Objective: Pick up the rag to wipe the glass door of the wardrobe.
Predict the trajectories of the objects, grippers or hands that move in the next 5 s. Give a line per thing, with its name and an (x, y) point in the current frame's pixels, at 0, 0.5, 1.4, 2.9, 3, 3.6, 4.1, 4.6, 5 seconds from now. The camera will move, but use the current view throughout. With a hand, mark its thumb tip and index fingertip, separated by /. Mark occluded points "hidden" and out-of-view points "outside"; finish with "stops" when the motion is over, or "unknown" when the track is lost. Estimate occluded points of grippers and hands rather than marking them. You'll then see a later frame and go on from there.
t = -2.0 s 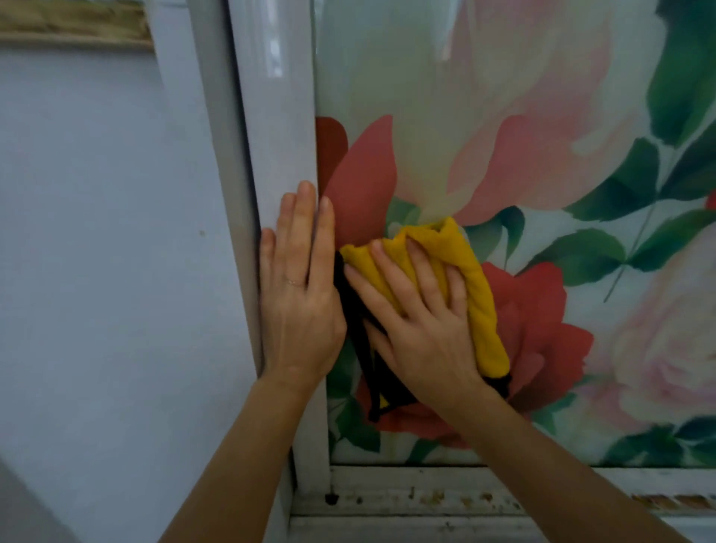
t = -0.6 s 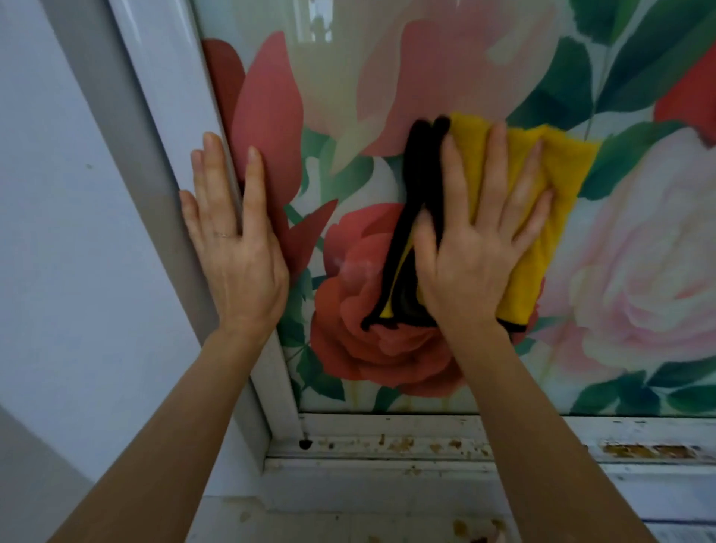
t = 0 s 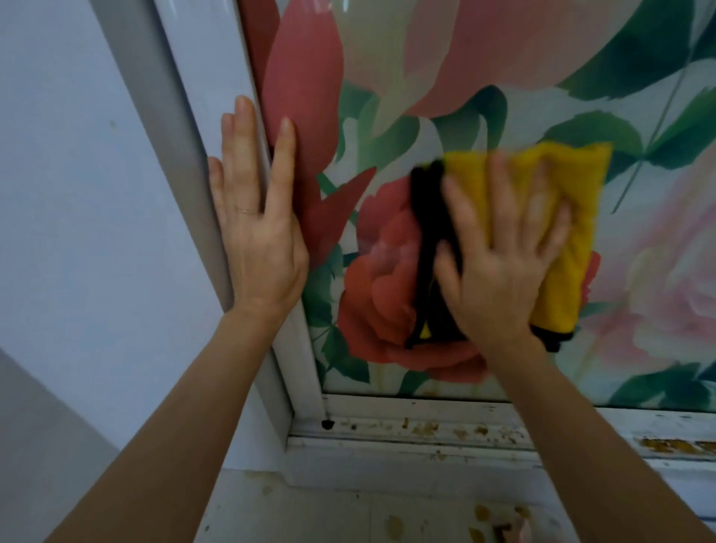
yellow rag with black trim: (503, 246) (408, 344) (455, 290) (415, 343) (403, 372) (407, 390) (464, 303) (515, 288) (489, 341)
left hand: (262, 176)/(271, 121) (268, 198)/(273, 144) (279, 238)/(290, 192) (301, 298)/(306, 266) (300, 297)/(307, 264) (300, 299)/(303, 268) (297, 296)/(296, 262) (316, 288)/(304, 254) (353, 255)/(355, 212)
right hand: (448, 224)/(461, 169) (379, 332)/(339, 315) (404, 275)/(403, 239) (389, 332)/(365, 307) (383, 364)/(344, 350) (390, 396)/(346, 379) (431, 283)/(413, 248) (470, 266)/(473, 225) (443, 334)/(428, 302)

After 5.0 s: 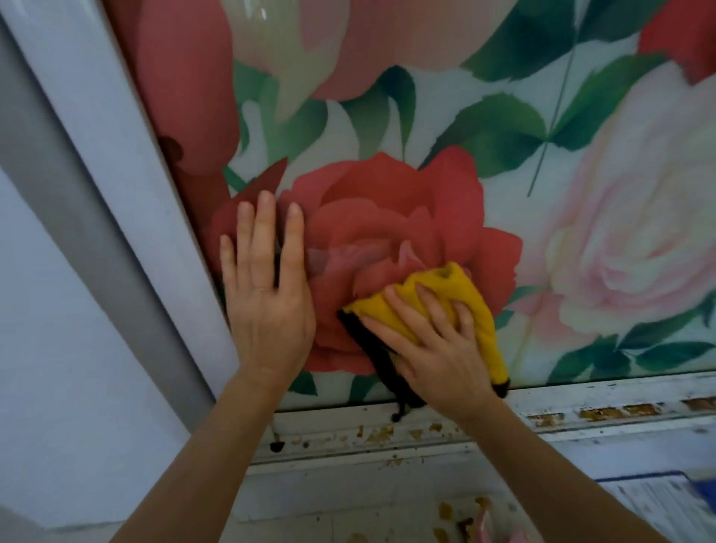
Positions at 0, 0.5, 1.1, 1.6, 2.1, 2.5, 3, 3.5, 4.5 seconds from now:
yellow rag with black trim: (431, 334) (443, 261) (473, 174) (490, 202) (556, 222) (572, 211) (605, 105) (534, 275) (572, 281)
left hand: (281, 256)/(274, 209) (347, 212)/(346, 156) (354, 217)/(338, 159) (358, 218)/(337, 160) (359, 215)/(339, 153) (409, 190)/(418, 126) (459, 146)/(474, 80) (457, 156)/(471, 84) (496, 215)/(513, 175)
right hand: (387, 332)/(366, 301) (393, 244)/(396, 195) (415, 155)/(422, 80) (428, 170)/(464, 104) (507, 197)/(556, 136) (526, 185)/(554, 129) (536, 84)/outside (486, 249)/(505, 203) (538, 252)/(577, 224)

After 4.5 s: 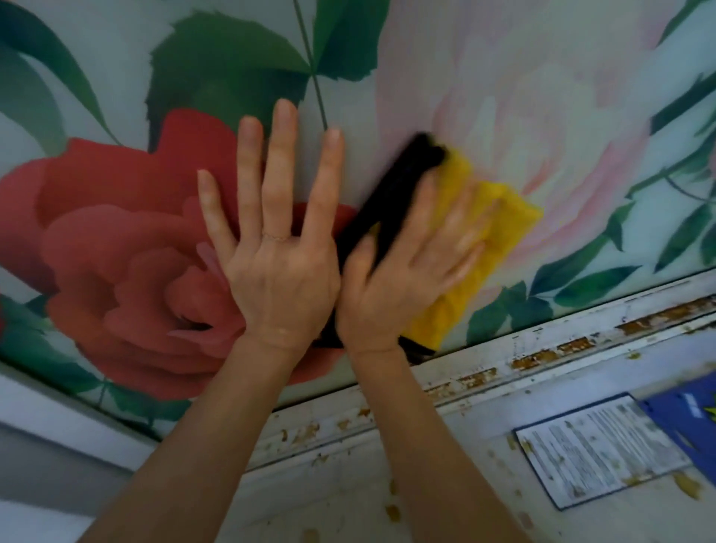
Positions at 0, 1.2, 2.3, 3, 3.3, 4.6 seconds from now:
yellow rag with black trim: (431, 249) (523, 174) (612, 19) (627, 127) (582, 204) (624, 254)
left hand: (315, 189)/(315, 132) (300, 208)/(323, 127) (432, 54)/outside (524, 81)/outside (505, 103)/outside (538, 159)/(606, 94)
right hand: (383, 222)/(428, 176) (464, 152)/(516, 59) outside (580, 78)/outside (535, 169)/(592, 98) (644, 210)/(700, 190)

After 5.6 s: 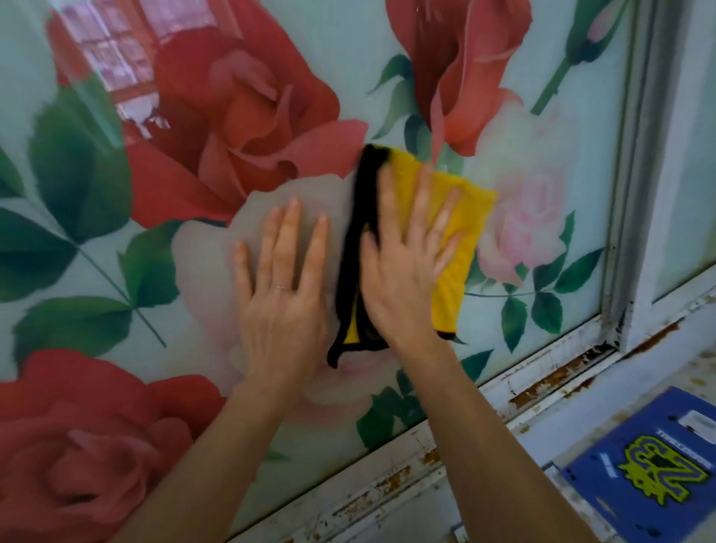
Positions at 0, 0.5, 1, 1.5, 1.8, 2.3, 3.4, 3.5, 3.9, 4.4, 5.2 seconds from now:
yellow rag with black trim: (409, 252) (296, 252) (236, 252) (263, 253) (300, 203) (305, 196) (339, 52) (331, 51) (308, 41) outside outside
left hand: (301, 266)/(308, 213) (170, 238)/(156, 178) (119, 258)/(93, 194) (127, 246)/(100, 178) (119, 213)/(102, 142) (131, 145)/(115, 50) (121, 39)/outside outside outside outside outside
right hand: (367, 226)/(389, 166) (232, 234)/(228, 169) (165, 235)/(151, 162) (194, 226)/(208, 151) (244, 176)/(264, 89) (257, 167)/(261, 83) (292, 6)/outside outside (252, 29)/outside outside outside

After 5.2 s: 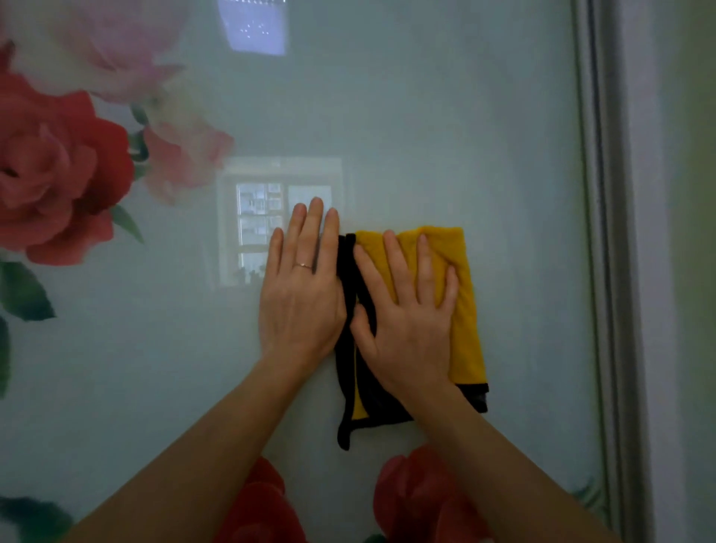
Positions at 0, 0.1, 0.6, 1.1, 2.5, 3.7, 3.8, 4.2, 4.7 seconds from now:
yellow rag with black trim: (409, 325) (409, 291) (414, 316) (419, 280) (455, 172) (445, 236) (443, 226) (439, 75) outside
left hand: (325, 258)/(321, 208) (327, 255)/(319, 207) (328, 253)/(320, 209) (329, 260)/(323, 209) (368, 148)/(359, 101) (372, 156)/(360, 104) (371, 158)/(360, 108) (365, 31)/outside outside
right hand: (362, 298)/(366, 247) (363, 261)/(366, 209) (373, 285)/(378, 234) (379, 252)/(384, 201) (419, 137)/(430, 86) (408, 206)/(412, 159) (408, 195)/(412, 150) (406, 51)/(412, 4) outside

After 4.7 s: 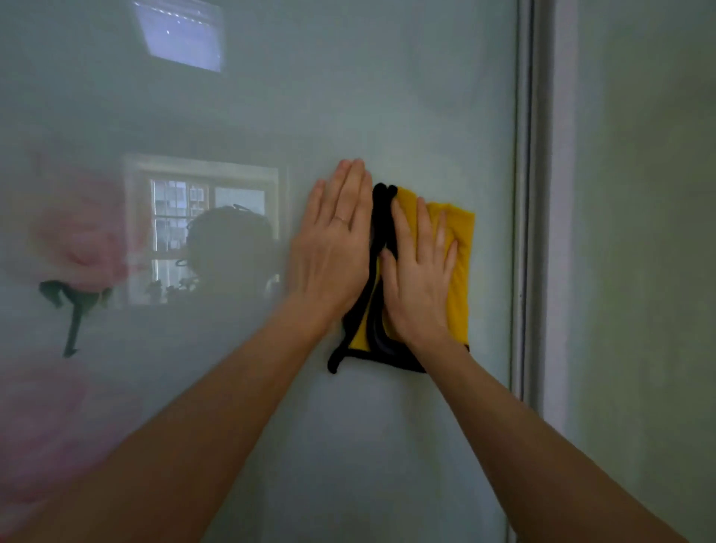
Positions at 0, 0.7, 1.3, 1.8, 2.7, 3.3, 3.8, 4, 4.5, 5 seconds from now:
yellow rag with black trim: (412, 280) (434, 240) (469, 161) (486, 157) (557, 140) (560, 125) (578, 142) (579, 163) (583, 108) (593, 122)
left hand: (351, 214)/(353, 171) (364, 191)/(367, 155) (396, 154)/(393, 117) (443, 115)/(443, 73) (461, 108)/(458, 65) (482, 131)/(483, 86) (498, 139)/(486, 85) (498, 140)/(487, 86) (495, 141)/(484, 88) (494, 139)/(481, 89)
right hand: (391, 247)/(402, 206) (407, 213)/(415, 166) (442, 130)/(442, 94) (457, 127)/(453, 93) (538, 117)/(542, 67) (550, 83)/(560, 44) (578, 97)/(581, 64) (570, 126)/(582, 87) (571, 69)/(571, 31) (575, 89)/(580, 49)

